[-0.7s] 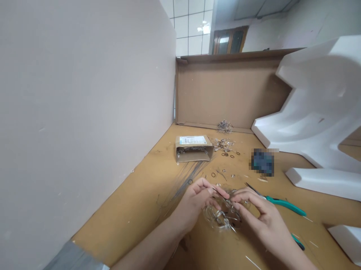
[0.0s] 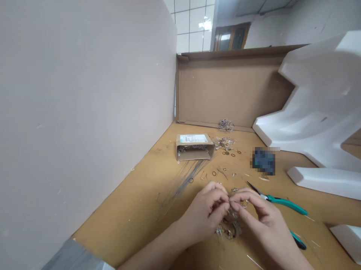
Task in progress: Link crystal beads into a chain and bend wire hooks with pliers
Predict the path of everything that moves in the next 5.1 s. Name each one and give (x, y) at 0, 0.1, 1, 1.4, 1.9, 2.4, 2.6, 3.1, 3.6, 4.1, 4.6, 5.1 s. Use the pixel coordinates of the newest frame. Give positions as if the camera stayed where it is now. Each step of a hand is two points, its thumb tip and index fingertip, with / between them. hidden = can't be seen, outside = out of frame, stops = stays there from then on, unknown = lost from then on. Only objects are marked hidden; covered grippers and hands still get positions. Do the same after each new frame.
crystal bead and wire chain: (229, 221) (231, 229) (227, 234) (226, 232) (226, 226) (225, 226) (228, 226) (226, 227) (229, 228) (230, 228) (231, 231) (229, 233)
left hand: (228, 203)/(230, 209) (230, 207)/(232, 212) (232, 204)/(227, 207) (229, 202)/(226, 200) (220, 206)/(225, 202) (217, 202)/(218, 205) (218, 198)/(220, 202) (224, 203)/(223, 198) (227, 208)/(229, 214) (228, 219)/(233, 202) (229, 217)/(232, 213) (224, 201)/(231, 207)
right hand: (233, 203)/(233, 206) (233, 201)/(234, 205) (231, 202)/(230, 201) (225, 208)/(225, 213) (228, 205)/(230, 210) (228, 208)/(226, 212) (229, 202)/(228, 206) (228, 201)/(227, 210) (231, 201)/(230, 206) (230, 211)/(235, 212) (236, 204)/(237, 205) (230, 203)/(231, 208)

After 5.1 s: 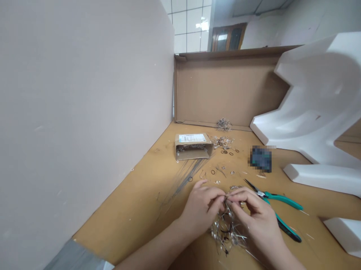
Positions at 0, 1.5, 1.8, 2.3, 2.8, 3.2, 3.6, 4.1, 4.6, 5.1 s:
crystal bead and wire chain: (227, 228) (221, 192) (217, 191) (228, 148) (229, 155) (236, 152) (236, 152) (233, 163) (239, 164) (249, 167)
left hand: (223, 198)/(230, 203) (209, 181)/(205, 178) (206, 177)/(203, 175) (217, 138)/(218, 132) (223, 147)/(222, 142) (217, 158)/(220, 148) (216, 155)/(214, 145) (215, 160)/(217, 153) (238, 165)/(234, 143) (238, 170)/(235, 167)
right hand: (229, 200)/(229, 205) (247, 186)/(238, 180) (238, 194)/(232, 175) (246, 154)/(246, 147) (246, 158)/(246, 149) (255, 155)/(259, 155) (255, 156)/(260, 156) (249, 171)/(246, 145) (230, 171)/(227, 165) (244, 156)/(243, 153)

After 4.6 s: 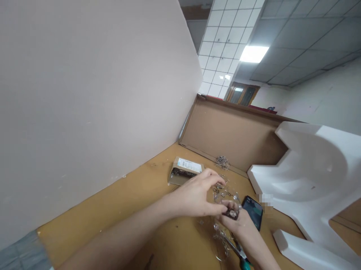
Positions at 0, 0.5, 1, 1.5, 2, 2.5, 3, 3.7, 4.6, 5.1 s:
crystal bead and wire chain: (228, 208) (236, 214) (241, 212) (230, 210) (245, 209) (243, 211) (230, 227) (244, 207) (245, 209) (233, 212)
left hand: (225, 207)/(227, 185) (224, 213)/(224, 209) (228, 221)/(226, 205) (235, 235)/(234, 207) (222, 229)/(224, 187) (234, 218)/(241, 222) (230, 214)/(245, 211) (224, 193)/(224, 198) (238, 216)/(239, 215) (226, 193)/(221, 189)
right hand: (218, 213)/(216, 205) (234, 201)/(233, 197) (235, 197)/(233, 197) (226, 201)/(222, 190) (227, 203)/(229, 202) (231, 207)/(232, 199) unknown

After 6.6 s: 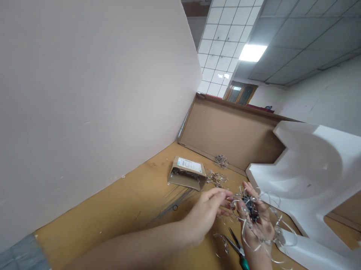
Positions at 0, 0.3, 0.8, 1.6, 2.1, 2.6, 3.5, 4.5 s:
crystal bead and wire chain: (250, 211) (252, 210) (245, 214) (227, 219) (224, 215) (226, 216) (226, 188) (227, 187)
left hand: (227, 191)/(236, 197) (232, 193)/(238, 187) (252, 243)/(244, 193) (233, 256)/(243, 192) (222, 206)/(221, 185) (215, 236)/(227, 192) (210, 195)/(217, 168) (211, 182)/(211, 168)
right hand: (238, 200)/(247, 186) (254, 196)/(249, 191) (243, 199)/(241, 196) (221, 232)/(218, 210) (231, 229)/(227, 199) (229, 218)/(230, 198) (244, 206)/(241, 191) (245, 201)/(246, 189)

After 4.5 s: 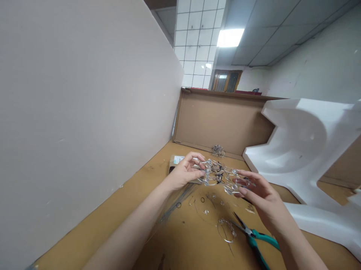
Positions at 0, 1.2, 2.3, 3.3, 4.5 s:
crystal bead and wire chain: (222, 175) (225, 192) (234, 181) (224, 184) (226, 181)
left hand: (206, 175)/(204, 161) (210, 184)/(217, 185) (207, 180)/(216, 184) (210, 178)/(206, 174) (206, 181)/(212, 173)
right hand: (241, 186)/(240, 173) (231, 193)/(236, 193) (259, 193)/(257, 199) (239, 186)/(243, 187) (247, 192)/(248, 195)

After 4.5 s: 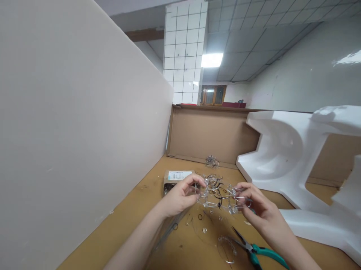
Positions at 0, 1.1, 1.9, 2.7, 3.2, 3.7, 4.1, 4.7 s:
crystal bead and wire chain: (219, 194) (218, 201) (218, 208) (223, 202) (222, 201) (223, 204) (222, 198) (216, 209)
left hand: (201, 196)/(205, 188) (206, 195)/(204, 180) (207, 211)/(210, 175) (206, 199)/(208, 176) (206, 195)/(204, 193) (207, 200)/(211, 205) (204, 197)/(207, 201) (198, 188)/(204, 189)
right hand: (239, 203)/(240, 206) (244, 217)/(241, 220) (237, 209)/(236, 217) (242, 204)/(244, 206) (241, 203)/(246, 208) (241, 213)/(244, 217) (239, 208)/(241, 214) (245, 225)/(236, 231)

